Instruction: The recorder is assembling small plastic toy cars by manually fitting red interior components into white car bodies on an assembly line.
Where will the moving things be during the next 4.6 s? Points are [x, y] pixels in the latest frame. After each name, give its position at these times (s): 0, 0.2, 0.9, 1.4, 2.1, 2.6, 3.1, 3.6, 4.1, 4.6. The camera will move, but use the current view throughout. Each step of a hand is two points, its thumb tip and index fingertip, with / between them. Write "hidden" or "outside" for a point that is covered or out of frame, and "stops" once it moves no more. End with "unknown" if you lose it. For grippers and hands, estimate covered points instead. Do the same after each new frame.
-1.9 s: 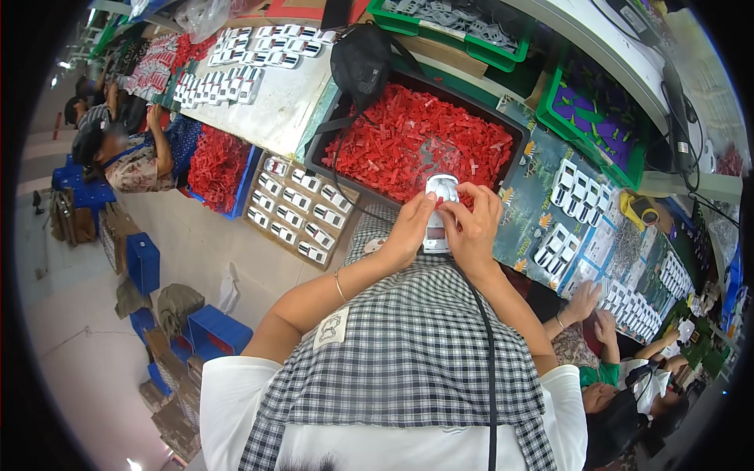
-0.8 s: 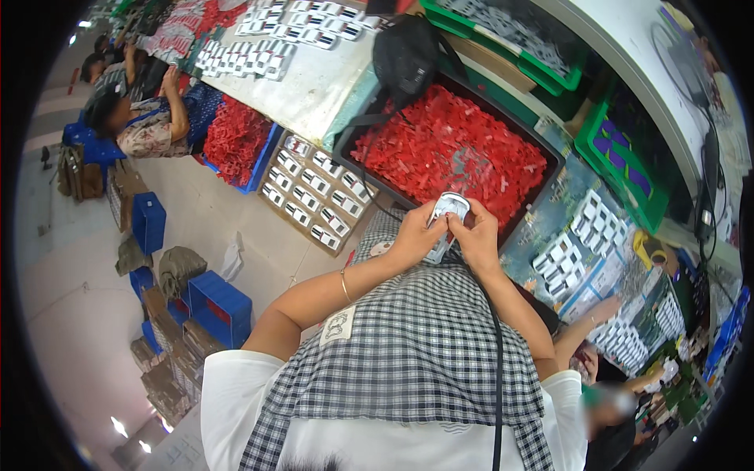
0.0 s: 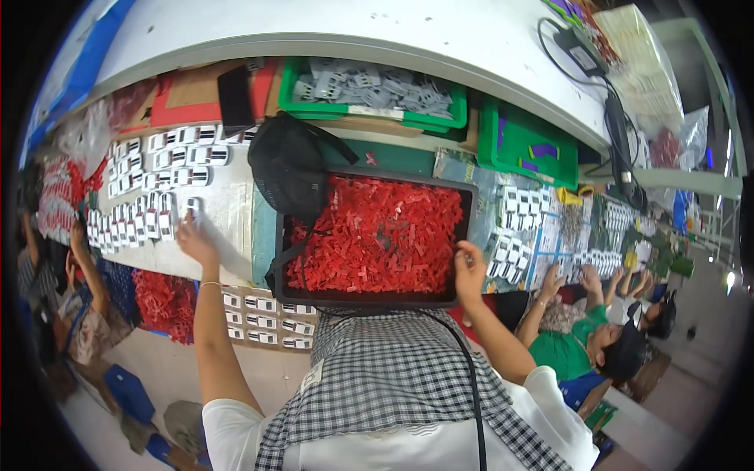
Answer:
white toy car body: [192, 212] [179, 216] [178, 236] stops
white toy car body: [497, 254] [503, 249] [484, 257] [395, 304] [387, 295] [407, 309] [420, 315] [423, 317] [426, 322] [425, 326]
left hand: [196, 226]/[184, 214] [183, 228]/[167, 218] [433, 278]/[451, 264] [383, 295]/[382, 280] [356, 271]/[366, 267] [374, 275]/[383, 268] [388, 277]/[399, 275] [391, 280]/[403, 279] [394, 283]/[403, 277] [402, 291]/[404, 282]
right hand: [458, 254]/[460, 246] [490, 257]/[506, 248] [476, 267]/[476, 255] [405, 253]/[403, 245] [394, 235]/[392, 231] [405, 281]/[408, 278] [409, 292]/[406, 287] [408, 296]/[404, 287] [407, 294]/[406, 285] [410, 291]/[409, 265]

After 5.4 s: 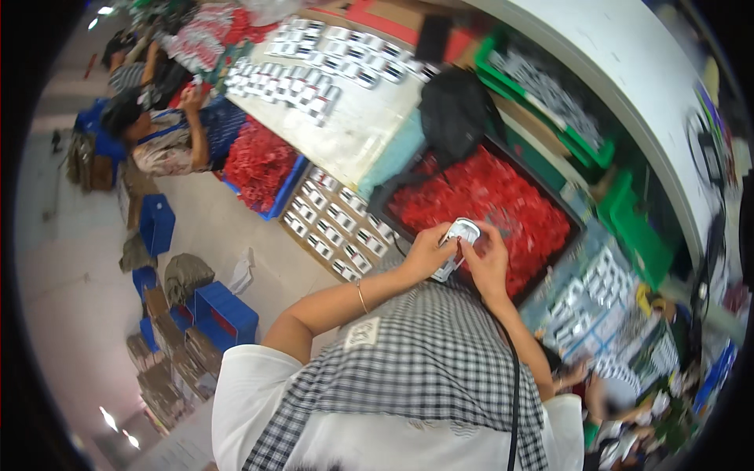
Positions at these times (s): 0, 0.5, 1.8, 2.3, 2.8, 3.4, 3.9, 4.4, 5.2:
white toy car body: [455, 247] [356, 122] [313, 98] stops
white toy car body: hidden hidden [570, 294] [566, 303] [468, 292] [487, 275] [492, 288] [494, 296] [500, 301]
small red plastic insert: hidden hidden hidden hidden hidden [485, 261] [484, 269] [488, 272] [496, 282]
left hand: [452, 236]/[454, 226] [362, 143]/[357, 121] [432, 201]/[443, 183] [502, 314]/[522, 312] [466, 275]/[467, 262] [476, 246]/[483, 247] [482, 258]/[487, 263] [485, 265]/[491, 267] [498, 279]/[503, 275]
right hand: [467, 243]/[478, 224] [474, 226]/[476, 216] [545, 295]/[570, 295] [564, 317]/[561, 302] [499, 238]/[498, 234] [488, 266]/[494, 259] [485, 283]/[487, 277] [489, 281]/[493, 277] [500, 283]/[514, 264]

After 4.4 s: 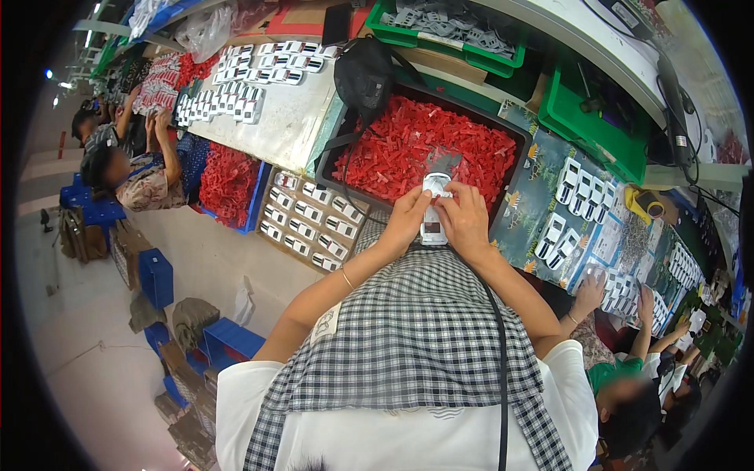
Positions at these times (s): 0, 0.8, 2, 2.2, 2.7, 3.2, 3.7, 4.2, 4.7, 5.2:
white toy car body: [435, 210] [448, 217] [300, 123] [278, 120] [269, 113] [261, 114] stops
white toy car body: [550, 237] [550, 237] hidden hidden hidden [538, 226] [472, 207] [383, 185] [394, 198] [425, 201]
small red plastic insert: [435, 200] [450, 210] hidden hidden hidden hidden hidden hidden hidden hidden
left hand: [428, 193]/[438, 196] [448, 205]/[454, 201] [308, 135]/[299, 129] [285, 137]/[274, 122] [279, 118]/[271, 107] [367, 141]/[370, 124] [462, 230]/[494, 212] [392, 174]/[397, 175] [400, 183]/[406, 178] [414, 173]/[427, 177]
right hand: [439, 209]/[441, 202] [455, 211]/[464, 188] [445, 188]/[449, 178] [455, 194]/[459, 183] [474, 186]/[481, 171] [526, 233]/[548, 224] [474, 206]/[465, 202] [457, 199]/[459, 194] [455, 198]/[459, 194] [472, 173]/[473, 165]

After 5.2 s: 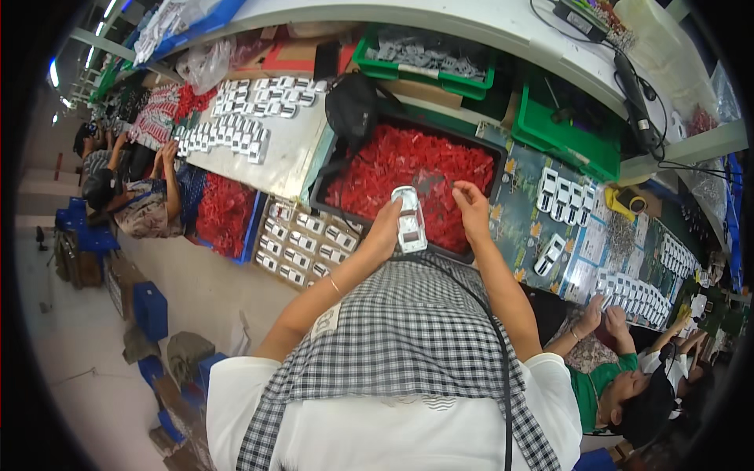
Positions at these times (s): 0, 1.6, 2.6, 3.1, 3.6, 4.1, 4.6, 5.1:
white toy car body: [409, 219] [452, 247] [449, 257] [424, 250] [324, 199] [295, 158] [271, 148] [270, 145]
white toy car body: hidden hidden [531, 248] [531, 248] [531, 248] [531, 248] [531, 248] [498, 238]
white toy car body: hidden hidden [544, 256] [544, 256] [544, 256] [544, 256] [544, 256] [515, 232]
small red plastic insert: [454, 186] [448, 233] [449, 245] [428, 242] hidden hidden hidden hidden
left hand: [399, 199]/[411, 202] [438, 224]/[447, 226] [446, 244]/[451, 239] [426, 241]/[429, 235] [332, 199]/[333, 195] [304, 174]/[292, 156] [281, 159]/[268, 146] [368, 191]/[371, 172]
right hand: [454, 195]/[453, 188] [454, 241]/[455, 237] [452, 244]/[460, 222] [429, 240]/[432, 222] [388, 215]/[391, 197] [411, 206]/[412, 198] [508, 233]/[521, 226] [492, 254]/[517, 240]

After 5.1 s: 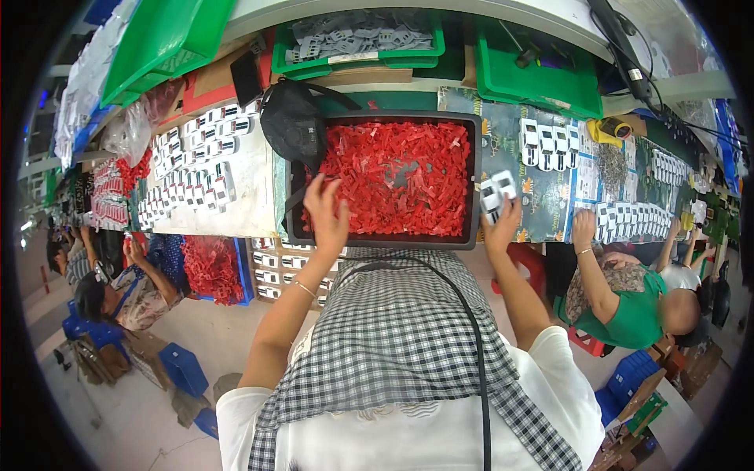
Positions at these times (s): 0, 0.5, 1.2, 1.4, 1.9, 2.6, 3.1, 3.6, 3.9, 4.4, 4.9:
white toy car body: [490, 200] [506, 207] [372, 255] [374, 255] [410, 237] [451, 252] [446, 265] [435, 268] [416, 266] [342, 251] [249, 178]
small red plastic insert: hidden hidden hidden hidden [419, 214] [440, 230] [436, 239] [428, 242] [414, 244] hidden hidden
left hand: [342, 202]/[338, 181] [457, 242]/[474, 229] [372, 248]/[371, 237] [360, 236]/[374, 232] [392, 215]/[406, 213] [432, 223]/[442, 226] [431, 236]/[439, 229] [428, 242]/[431, 236] [411, 245]/[414, 238] [347, 234]/[345, 226] [271, 188]/[255, 174]
right hand: [487, 215]/[510, 196] [497, 221]/[508, 207] [400, 184]/[398, 176] [415, 172]/[412, 166] [427, 215]/[422, 204] [444, 238]/[449, 232] [440, 245]/[452, 226] [431, 240]/[432, 221] [414, 243]/[415, 229] [365, 237]/[364, 221] [403, 203]/[401, 196]

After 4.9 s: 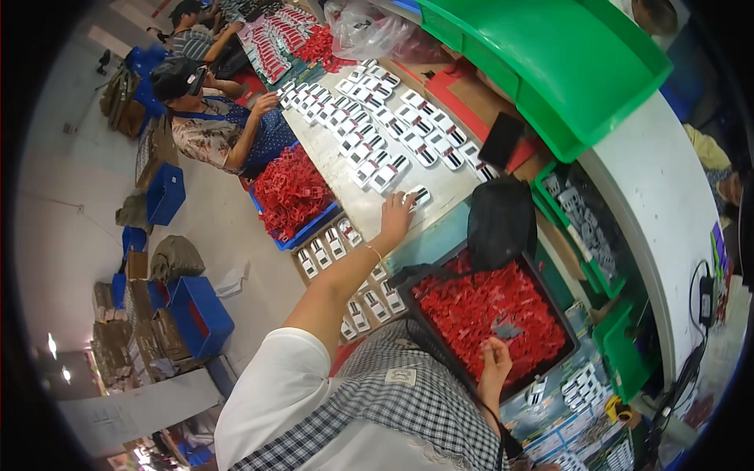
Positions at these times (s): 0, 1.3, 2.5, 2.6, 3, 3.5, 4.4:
white toy car body: [412, 200] hidden [413, 216] stops
white toy car body: [536, 391] [487, 392] [480, 371] [485, 373] [489, 387] [490, 396] [484, 401]
small red plastic insert: hidden hidden [481, 373] [482, 383] [491, 391] [502, 397] [493, 402]
left hand: [408, 216]/[412, 194] [485, 393]/[505, 382] [483, 355]/[489, 361] [486, 357]/[492, 364] [497, 374]/[500, 382] [499, 388]/[503, 391] [495, 402]/[493, 401]
right hand: [488, 346]/[491, 341] [492, 386]/[491, 377] [476, 383]/[483, 377] [476, 391]/[488, 381] [488, 398]/[493, 396] [498, 401]/[513, 401] [499, 402]/[511, 389]

